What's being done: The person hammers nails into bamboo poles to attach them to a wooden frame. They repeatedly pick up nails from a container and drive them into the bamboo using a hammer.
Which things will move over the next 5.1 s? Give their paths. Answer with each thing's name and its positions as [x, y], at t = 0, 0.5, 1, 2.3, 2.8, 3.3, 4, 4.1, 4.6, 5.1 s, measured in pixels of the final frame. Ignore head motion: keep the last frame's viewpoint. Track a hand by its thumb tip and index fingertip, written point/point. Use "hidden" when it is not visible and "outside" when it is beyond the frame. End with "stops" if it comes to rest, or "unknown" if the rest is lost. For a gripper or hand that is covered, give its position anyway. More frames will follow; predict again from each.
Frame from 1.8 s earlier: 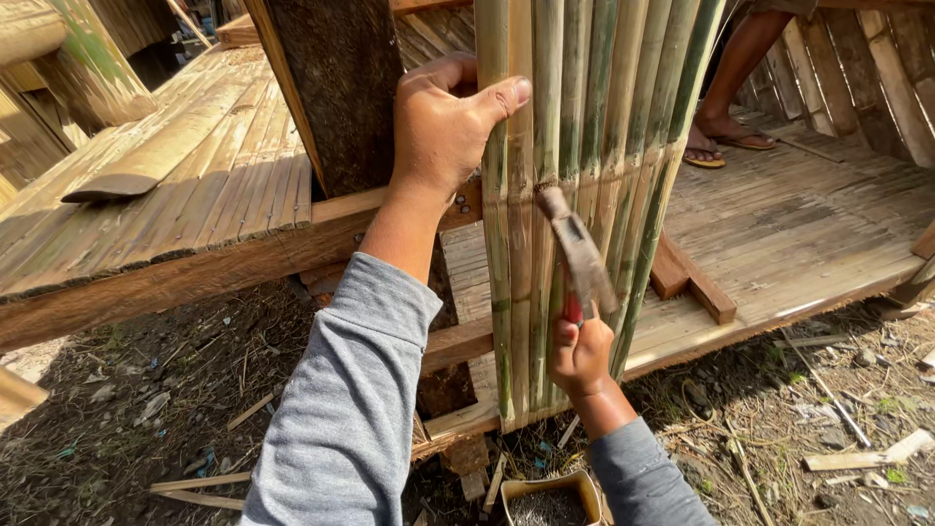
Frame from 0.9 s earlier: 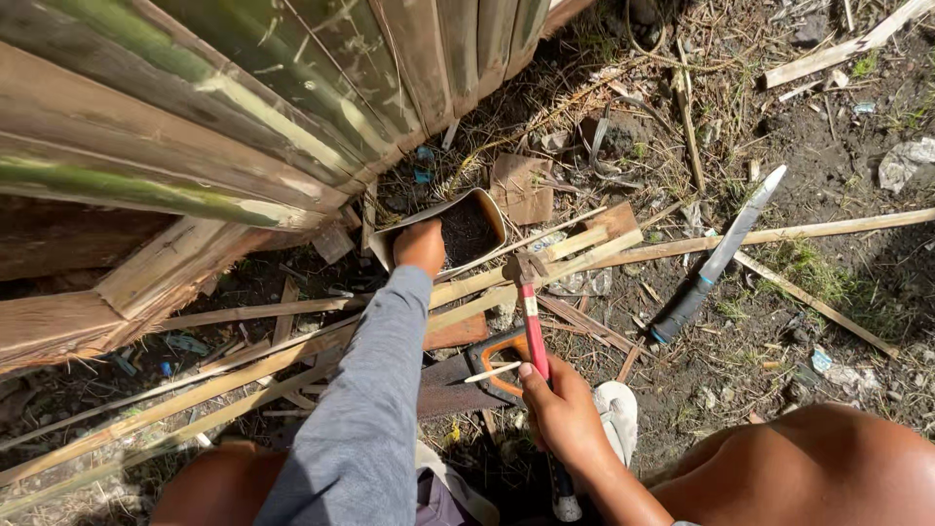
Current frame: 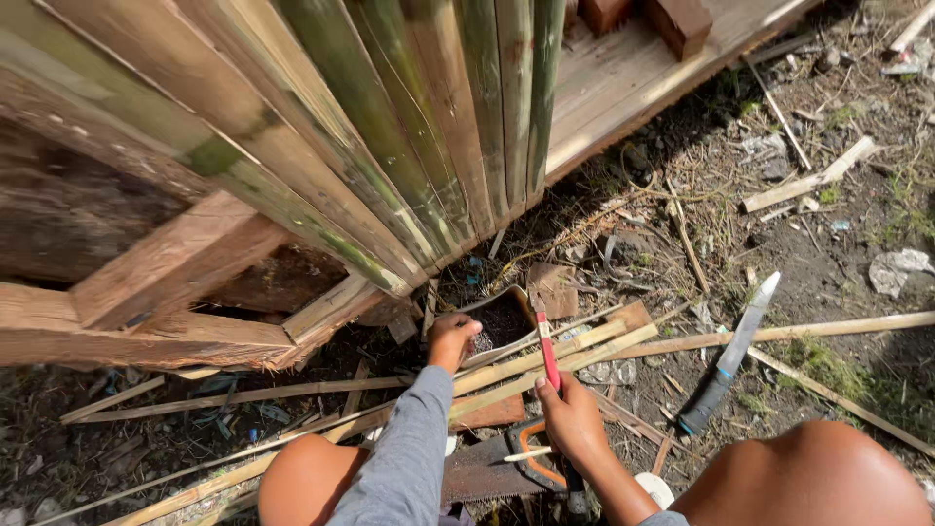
red-handled claw hammer: [546, 348] [522, 195] hidden hidden hidden hidden hidden hidden hidden hidden
left hand: [479, 326]/[476, 327] [354, 316]/[361, 301] unknown
right hand: [540, 382]/[543, 387] [522, 298]/[520, 261] unknown

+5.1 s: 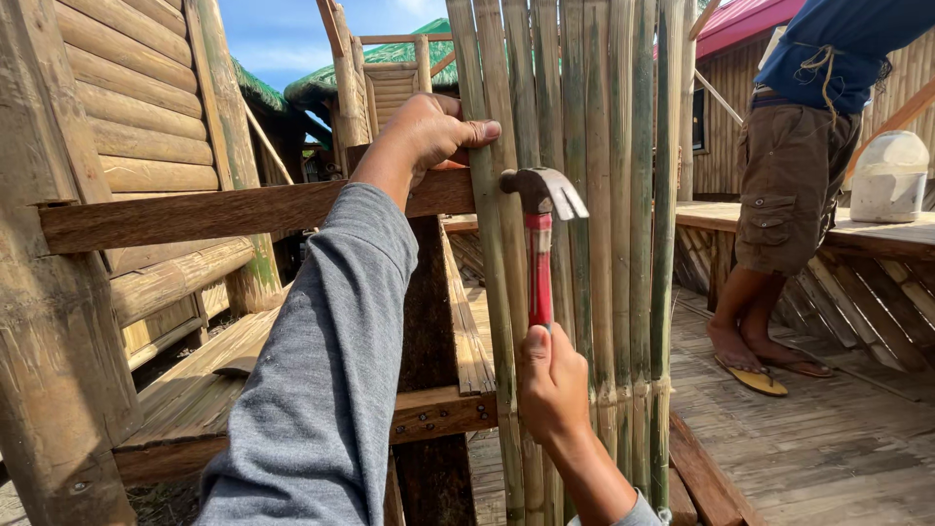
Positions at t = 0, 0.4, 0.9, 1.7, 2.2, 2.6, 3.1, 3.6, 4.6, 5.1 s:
red-handled claw hammer: [539, 256] [549, 246] [699, 411] [614, 410] outside outside outside outside outside outside
left hand: [496, 129]/[484, 132] [500, 127]/[484, 128] [453, 138]/[444, 119] [486, 299]/[476, 317] [480, 515]/[472, 513] outside outside outside outside outside
right hand: [537, 346]/[523, 368] [543, 336]/[537, 356] [590, 397]/[572, 361] [595, 460]/[591, 467] outside outside outside outside outside outside

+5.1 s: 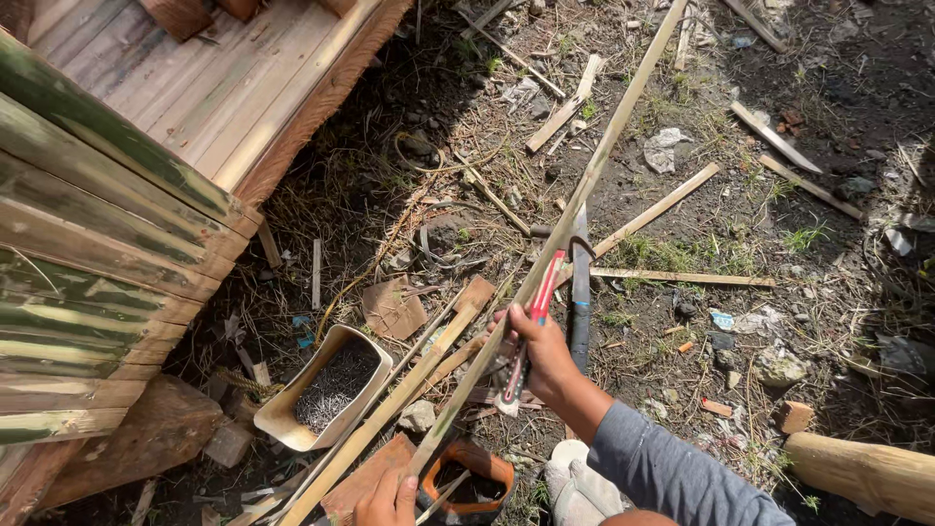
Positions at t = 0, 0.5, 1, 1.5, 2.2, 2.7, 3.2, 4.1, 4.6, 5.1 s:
red-handled claw hammer: [548, 288] [618, 63] [185, 182] [242, 345] [241, 330] [253, 331] [255, 321] [207, 333] [176, 339] [181, 338]
long green bamboo slat: [511, 314] [486, 50] hidden outside outside outside outside [34, 342] outside outside
left hand: [407, 468]/[411, 472] [292, 385]/[312, 394] outside outside outside outside outside [316, 380]/[315, 370] [323, 377]/[315, 378] [293, 405]/[285, 393]
right hand: [519, 301]/[508, 310] [449, 238]/[401, 126] [142, 271]/[158, 260] [183, 384]/[192, 365] [152, 364]/[172, 357] [157, 362]/[179, 351] [158, 355]/[185, 341] [154, 350]/[179, 356] [122, 347]/[148, 346] [127, 350]/[151, 357]

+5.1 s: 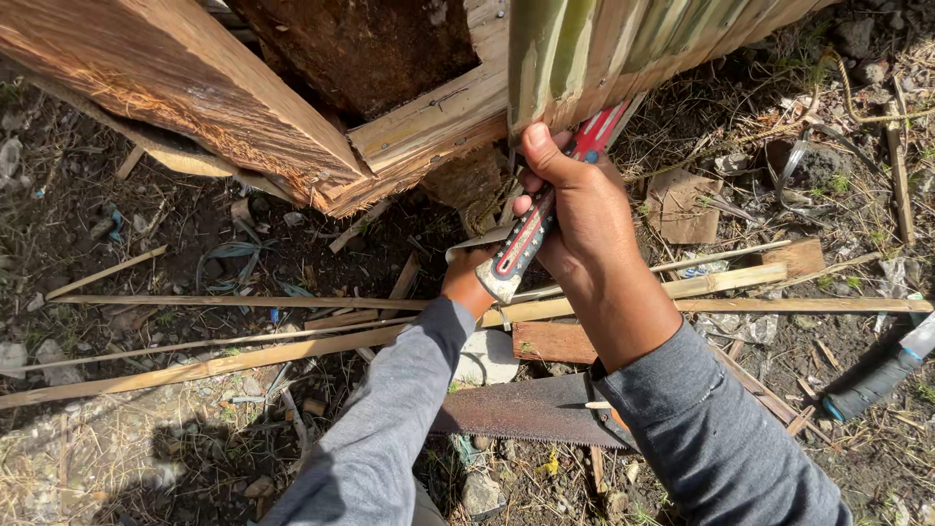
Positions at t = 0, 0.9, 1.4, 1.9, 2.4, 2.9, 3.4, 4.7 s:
red-handled claw hammer: [587, 146] [603, 146] [636, 150] [625, 239] [596, 259] [582, 247] [573, 254] [640, 279]
long green bamboo slat: [530, 58] outside outside outside outside outside outside outside
left hand: [509, 269]/[504, 254] [444, 242]/[484, 215] [630, 73]/[640, 89] [590, 105]/[605, 108] [596, 101]/[589, 114] [592, 99]/[589, 109] [616, 27]/[556, 76] [582, 47]/[574, 58]
right hand: [536, 129]/[541, 149] [547, 130]/[550, 152] [569, 133]/[562, 145] [602, 282]/[573, 265] [592, 316]/[562, 311] [589, 292]/[566, 301] [576, 297]/[565, 301] [610, 329]/[573, 309]

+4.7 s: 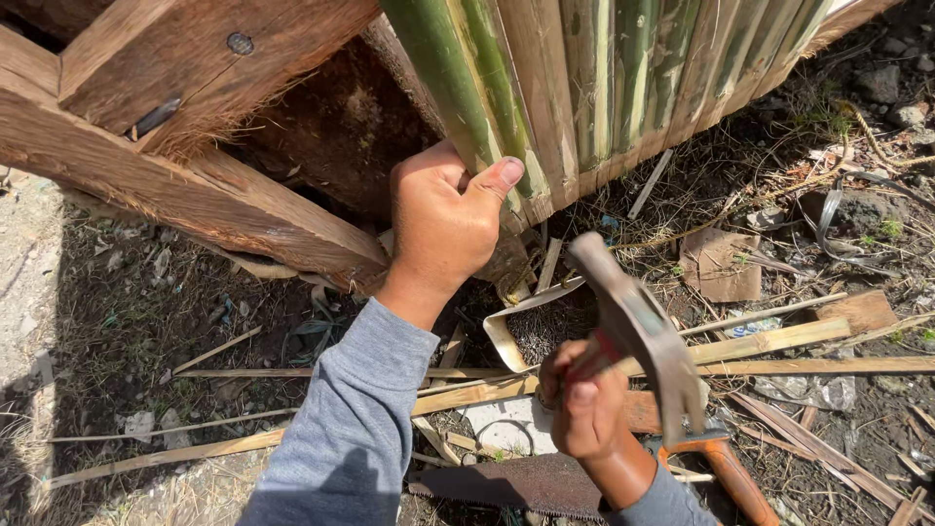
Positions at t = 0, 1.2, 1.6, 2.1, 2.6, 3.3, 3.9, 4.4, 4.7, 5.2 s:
red-handled claw hammer: [611, 343] [563, 317] [681, 417] [574, 258] [540, 313] [577, 330] [502, 394] [475, 366] [471, 352] [503, 254]
long green bamboo slat: [446, 80] [402, 18] outside outside outside [217, 170] outside outside outside [74, 441]
left hand: [514, 166]/[511, 173] [509, 172]/[511, 175] [513, 174]/[516, 169] [509, 138]/[503, 169] [521, 94]/[534, 95] [346, 189]/[394, 228] [314, 500]/[357, 498] [210, 424]/[263, 444] [213, 411]/[267, 429] [224, 366]/[238, 355]
right hand: [581, 392]/[555, 372] [558, 357]/[549, 354] [612, 413]/[602, 385] [550, 312]/[568, 302] [533, 349]/[552, 344] [559, 354]/[571, 363] [458, 435]/[474, 387] [437, 395]/[469, 371] [437, 397]/[459, 356] [465, 290]/[487, 278]

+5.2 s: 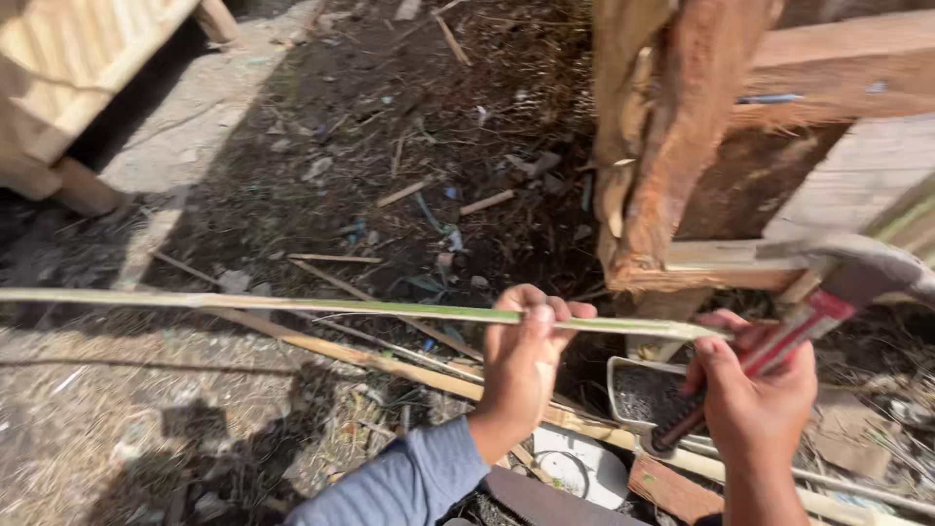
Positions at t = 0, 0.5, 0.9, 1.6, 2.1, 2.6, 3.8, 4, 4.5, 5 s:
red-handled claw hammer: [782, 339] [796, 280] [809, 372] [697, 365] [781, 494] [654, 382] [650, 470] [643, 489] [678, 490] [629, 463]
long green bamboo slat: [351, 307] [419, 309] [430, 318] [438, 323] [443, 324] [438, 323] [450, 397] [456, 403] [451, 409] [435, 391]
left hand: [547, 313]/[552, 311] [572, 304]/[526, 269] [557, 298]/[529, 305] [559, 302]/[535, 313] [565, 296]/[538, 307] [563, 294]/[538, 307] [584, 394]/[571, 392] [584, 396]/[572, 399] [573, 391]/[554, 403] [535, 378]/[506, 398]
right hand: [719, 349]/[749, 349] [700, 282]/[743, 289] [743, 388]/[763, 373] [694, 405]/[668, 405] [732, 472]/[716, 444] [624, 407]/[619, 415] [658, 449]/[607, 452] [654, 464]/[605, 483] [677, 479]/[637, 507] [624, 473]/[624, 498]

